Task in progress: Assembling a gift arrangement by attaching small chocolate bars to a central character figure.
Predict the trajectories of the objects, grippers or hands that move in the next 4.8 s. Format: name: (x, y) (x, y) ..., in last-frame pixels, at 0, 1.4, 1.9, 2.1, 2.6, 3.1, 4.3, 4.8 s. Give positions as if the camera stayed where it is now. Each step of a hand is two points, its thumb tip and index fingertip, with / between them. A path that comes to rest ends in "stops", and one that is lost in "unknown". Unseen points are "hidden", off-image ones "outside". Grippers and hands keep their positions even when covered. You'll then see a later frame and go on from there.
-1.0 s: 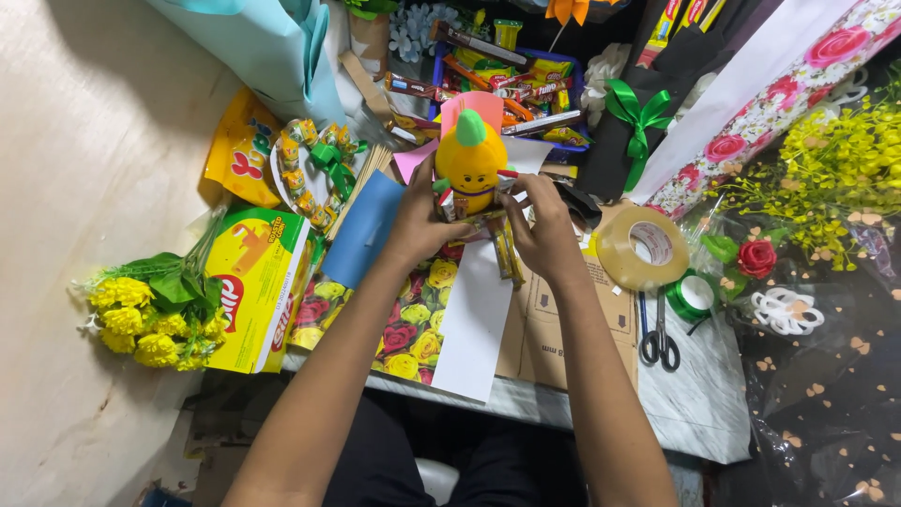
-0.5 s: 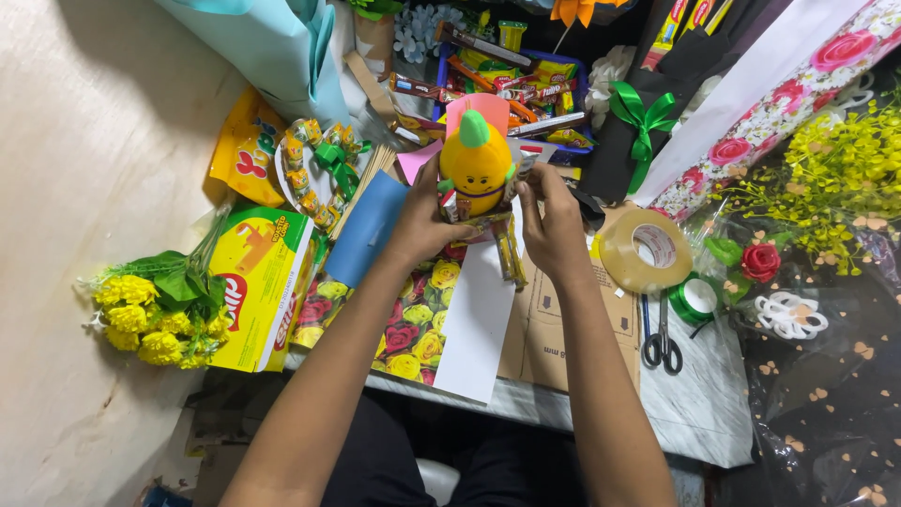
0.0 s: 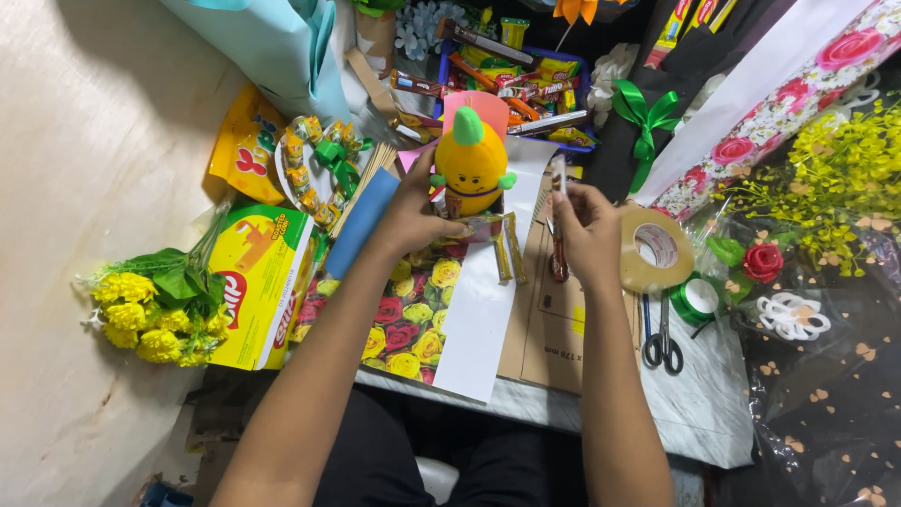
yellow plush figure with green top: (470, 162) (463, 162) (444, 159) (449, 159) stops
red and white chocolate bar: (559, 218) (534, 246) stops
red and white chocolate bar: (441, 203) (474, 196) (568, 201) (565, 197) (520, 227) stops
left hand: (471, 228)/(448, 139) (464, 237)/(430, 153) (454, 225)/(408, 146) (453, 227)/(412, 146) (409, 220)/(370, 178) (493, 244)/(490, 201) (511, 310)/(515, 263) (516, 310)/(516, 257)
right hand: (557, 195)/(557, 191) (464, 195)/(469, 196) (587, 184)/(592, 194) (589, 181)/(595, 195) (537, 202)/(556, 194) (474, 304)/(471, 280) (555, 279)/(560, 287) (585, 258)/(581, 250)

